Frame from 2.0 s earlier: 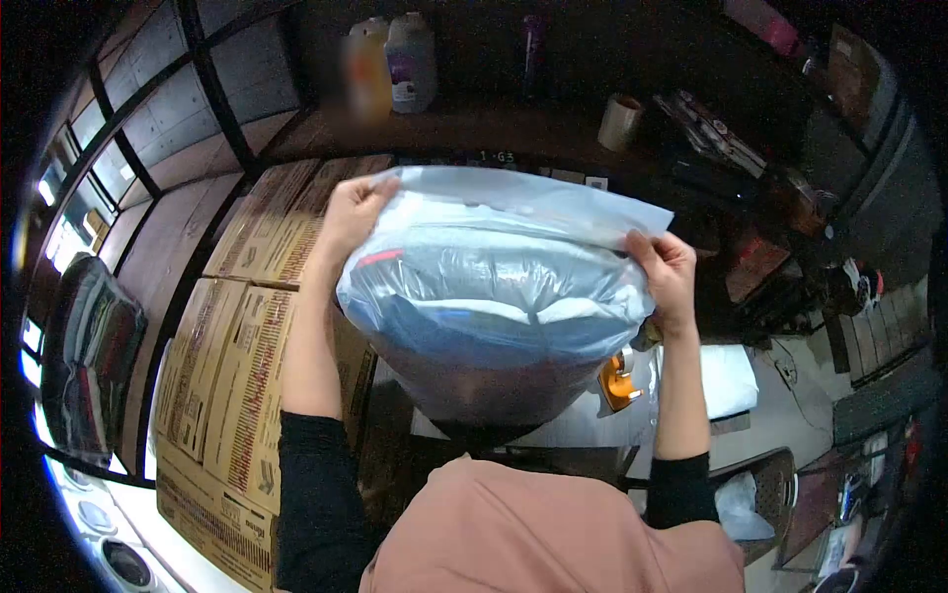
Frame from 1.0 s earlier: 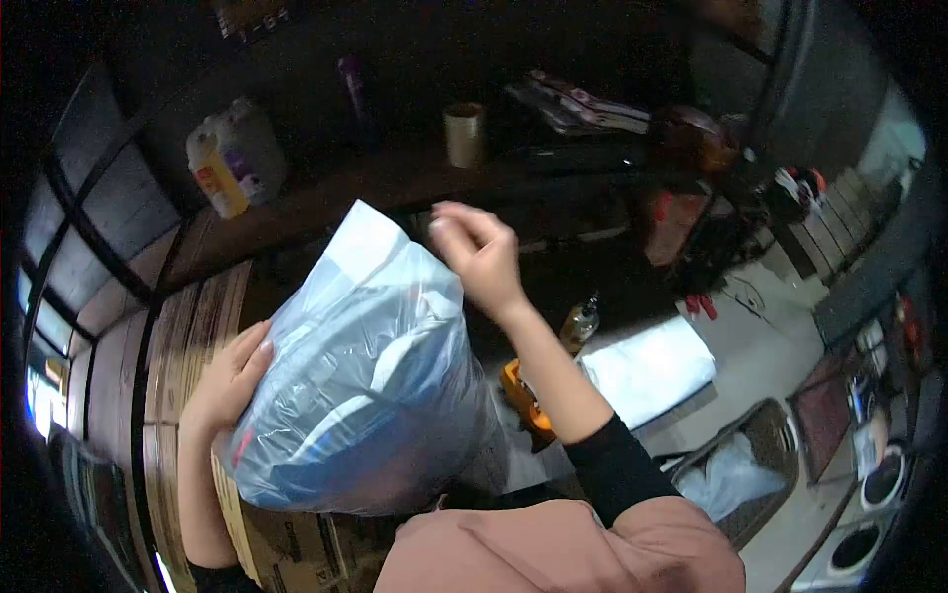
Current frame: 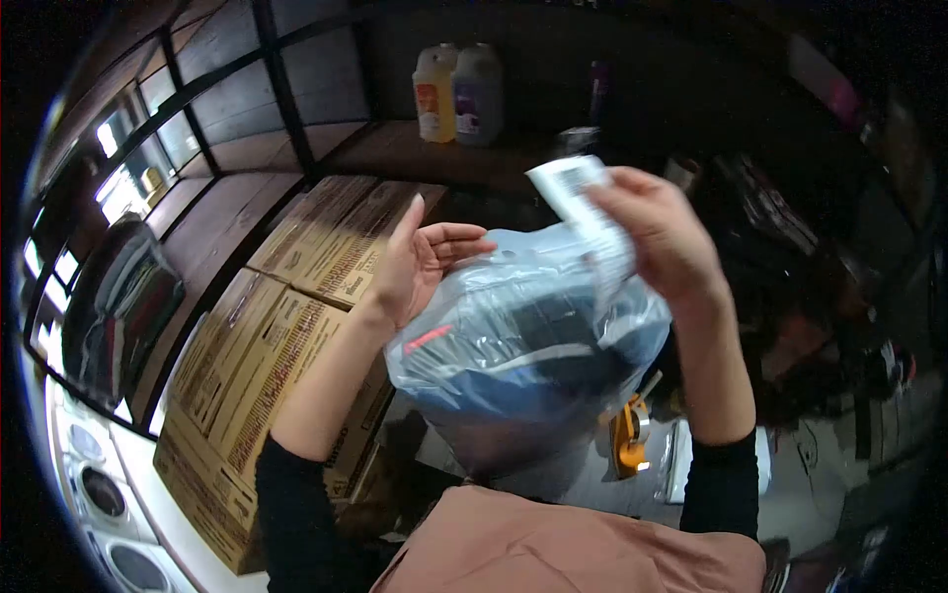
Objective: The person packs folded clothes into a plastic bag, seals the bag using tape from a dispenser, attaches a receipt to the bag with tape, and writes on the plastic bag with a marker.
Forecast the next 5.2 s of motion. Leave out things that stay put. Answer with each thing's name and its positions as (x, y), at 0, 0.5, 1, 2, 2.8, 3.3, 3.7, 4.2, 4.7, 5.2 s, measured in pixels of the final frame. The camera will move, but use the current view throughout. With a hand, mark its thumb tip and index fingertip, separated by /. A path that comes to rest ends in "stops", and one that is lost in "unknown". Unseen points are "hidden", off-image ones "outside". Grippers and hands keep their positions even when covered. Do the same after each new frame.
translucent plastic bag of folded clothes: (521, 348) (501, 360) (501, 360) (501, 360) (551, 296) (526, 356) (520, 374) (515, 337) stops
white receipt with QR code: (585, 215) (469, 334) (485, 367) (445, 352) (474, 363) hidden hidden hidden hidden hidden
left hand: (414, 198)/(485, 234) (448, 241)/(467, 245) (389, 294)/(377, 253) (436, 285)/(435, 241) (441, 329)/(448, 299) (435, 303)/(460, 266) (486, 341)/(494, 301) outside outside (724, 570)/(722, 582)
right hand: (597, 188)/(581, 185) (477, 317)/(491, 296) (495, 343)/(504, 317) (460, 345)/(495, 323) (490, 395)/(487, 382) (640, 545)/(645, 531) outside outside outside outside/(762, 581)

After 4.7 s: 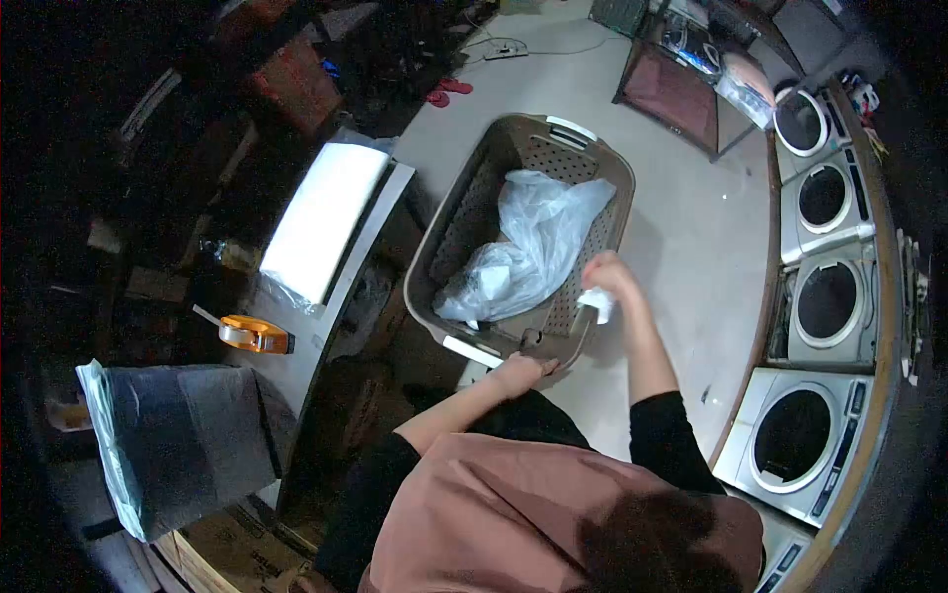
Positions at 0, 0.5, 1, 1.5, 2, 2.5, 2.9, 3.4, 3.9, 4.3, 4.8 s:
translucent plastic bag of folded clothes: (178, 442) (178, 442) (178, 442) (178, 442) (178, 442) (178, 442) (178, 442) (178, 442) (159, 420) (172, 431) (176, 439)
white receipt with QR code: (595, 302) (351, 326) (214, 511) (157, 544) (115, 536) hidden (114, 506) (124, 503) (122, 511) (133, 506) (136, 511)
left hand: (532, 376)/(555, 360) (304, 332)/(360, 310) (188, 514)/(186, 502) (147, 540)/(151, 532) (117, 547)/(112, 541) unknown
right hand: (580, 284)/(581, 277) (344, 316)/(329, 278) (208, 493)/(201, 486) (155, 536)/(144, 538) (114, 532)/(108, 533) unknown

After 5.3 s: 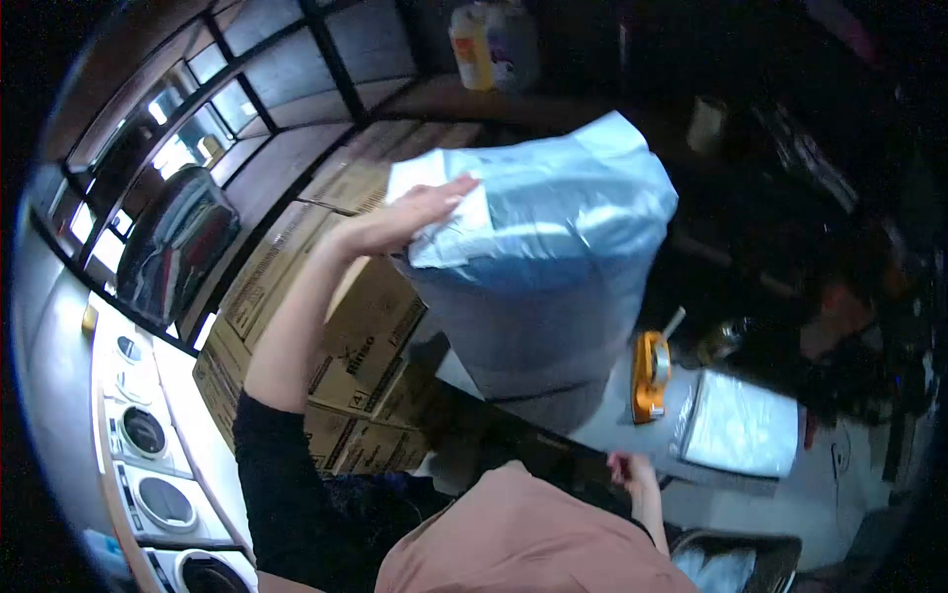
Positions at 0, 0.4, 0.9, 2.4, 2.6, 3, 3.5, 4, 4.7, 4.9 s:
translucent plastic bag of folded clothes: (533, 259) (540, 238) (528, 237) (543, 240) (526, 228) (522, 230) (522, 223) (515, 217) (532, 254) (532, 259)
white receipt with QR code: (465, 225) (481, 229) (487, 236) (470, 221) stops
piece of clear tape: (604, 359) (484, 292) (458, 261) hidden hidden hidden hidden hidden hidden hidden
piece of clear tape: hidden hidden hidden (669, 363) (561, 198) (438, 180) (443, 193) hidden hidden hidden
left hand: (461, 212)/(468, 181) (463, 221)/(473, 181) (460, 219)/(467, 180) (445, 212)/(449, 185) (445, 217)/(447, 184) (446, 235)/(437, 193) (447, 234)/(438, 193) (416, 172)/(426, 156) (546, 150)/(525, 134) (506, 121)/(489, 134)
right hand: (623, 443)/(619, 452) (499, 295)/(486, 322) (462, 269)/(480, 305) (663, 368)/(668, 382) (568, 197)/(587, 207) (431, 182)/(456, 179) (442, 193)/(463, 178) (496, 117)/(505, 102) (678, 339)/(687, 340) (653, 333)/(663, 340)

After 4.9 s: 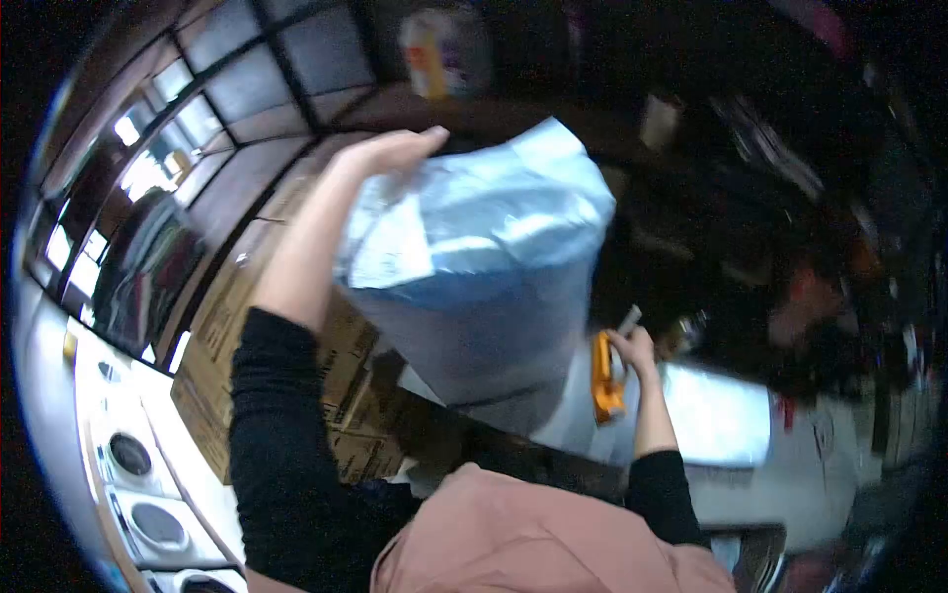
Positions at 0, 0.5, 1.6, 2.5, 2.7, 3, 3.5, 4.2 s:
translucent plastic bag of folded clothes: (481, 267) (460, 250) (428, 229) (438, 350) (417, 337) (415, 317) (461, 338) (476, 348)
white marker pen: (628, 322) (707, 348) (450, 55) (517, 323) (494, 324) (597, 253) (479, 262) (487, 290)
black marker cap: hidden (685, 321) (402, 79) (479, 364) hidden hidden hidden hidden
left hand: (444, 137)/(432, 148) (413, 180)/(412, 171) (452, 334)/(514, 283) (493, 381)/(455, 380) (459, 354)/(436, 411) (384, 366)/(375, 394) (490, 498)/(469, 457) (493, 511)/(467, 474)
right hand: (609, 332)/(620, 338) (699, 328)/(702, 327) (435, 69)/(446, 65) (526, 349)/(525, 326) (521, 346)/(518, 325) (614, 244)/(609, 246) (498, 281)/(502, 269) (488, 320)/(496, 318)

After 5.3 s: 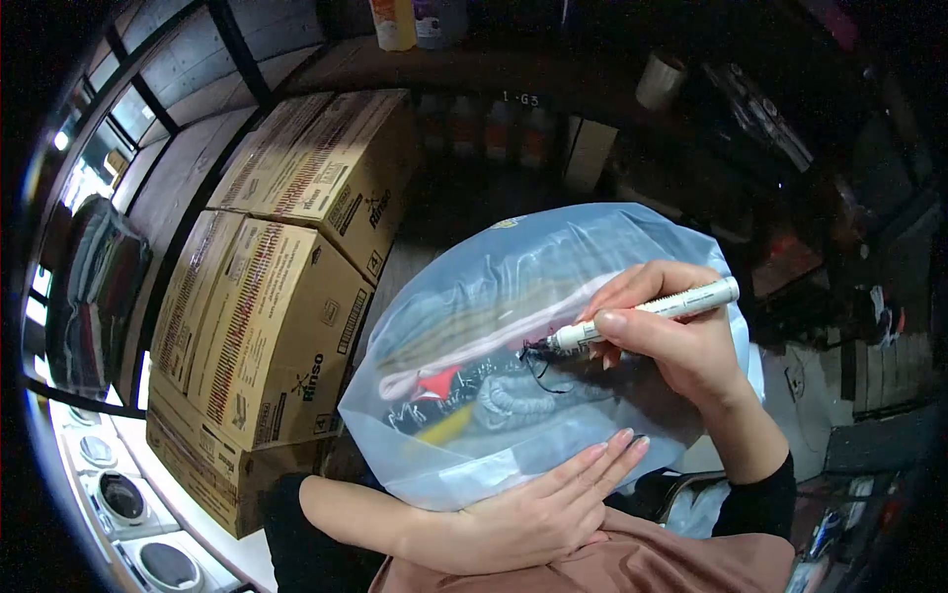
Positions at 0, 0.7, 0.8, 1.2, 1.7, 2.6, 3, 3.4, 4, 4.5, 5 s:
translucent plastic bag of folded clothes: (533, 356) (533, 353) (534, 354) (536, 352) (536, 347) (543, 345) (546, 345) (552, 345) (565, 343) stops
white marker pen: (637, 316) (631, 323) (634, 330) (654, 349) (689, 325) (681, 306) (716, 295) (704, 278) (725, 277) (732, 266) (728, 266)
right hand: (604, 322)/(604, 318) (592, 333)/(592, 327) (595, 341)/(598, 338) (617, 361)/(623, 362) (657, 327)/(659, 332) (636, 307)/(640, 308) (674, 302)/(679, 306) (663, 289)/(670, 295) (694, 286)/(701, 291) (703, 275)/(709, 281) (706, 266)/(710, 273)

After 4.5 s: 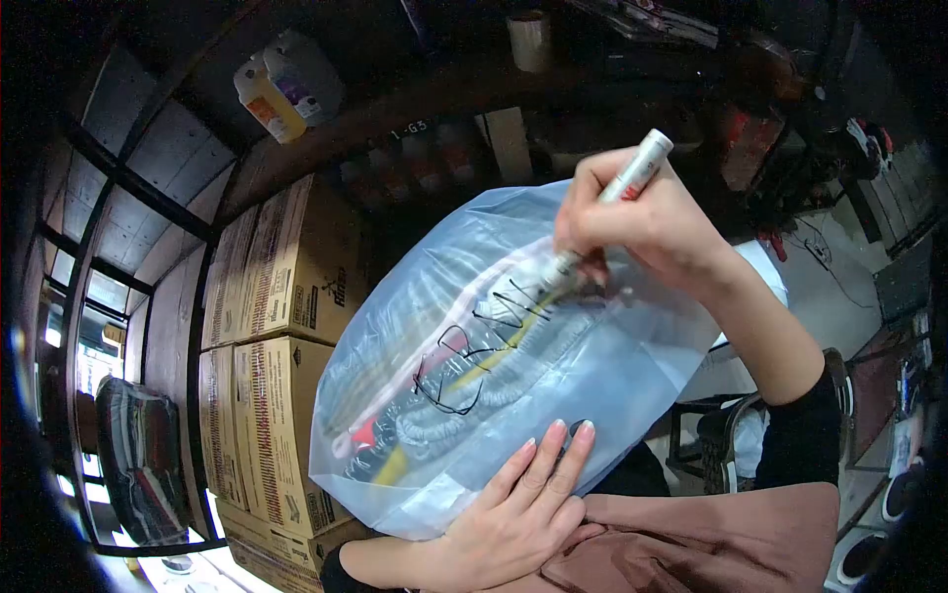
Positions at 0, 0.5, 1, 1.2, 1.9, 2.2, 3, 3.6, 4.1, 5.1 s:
translucent plastic bag of folded clothes: (496, 359) (497, 358) (432, 356) (410, 345) (438, 317) (428, 349) (360, 408) (366, 365) (364, 355) (372, 350)
white receipt with QR code: hidden hidden hidden (426, 480) (354, 480) (354, 458) (336, 429) (375, 451) (374, 439) (377, 442)
white receipt with QR code: hidden hidden (497, 513) (497, 513) (363, 464) (366, 452) (364, 434) (403, 439) (410, 432) (408, 431)
white marker pen: (604, 212) (598, 215) (569, 175) (528, 142) (519, 132) (510, 119) (310, 171) (304, 352) (336, 344) (365, 317)
black marker cap: hidden hidden (497, 479) (412, 396) (303, 432) (301, 390) (367, 458) (409, 493) stops
left hand: (594, 528)/(545, 517) (589, 526)/(542, 513) (529, 476)/(472, 472) (458, 411)/(414, 402) (375, 473)/(336, 412) (352, 416)/(307, 395) (348, 441)/(344, 461) (395, 465)/(381, 486) stops
right hand: (569, 243)/(583, 244) (565, 232)/(580, 234) (549, 163)/(551, 172) (508, 133)/(509, 141) (496, 119)/(498, 126) (488, 102)/(490, 113) (270, 193)/(273, 186) (300, 391)/(312, 381) (323, 380)/(334, 373) (341, 354)/(355, 350)

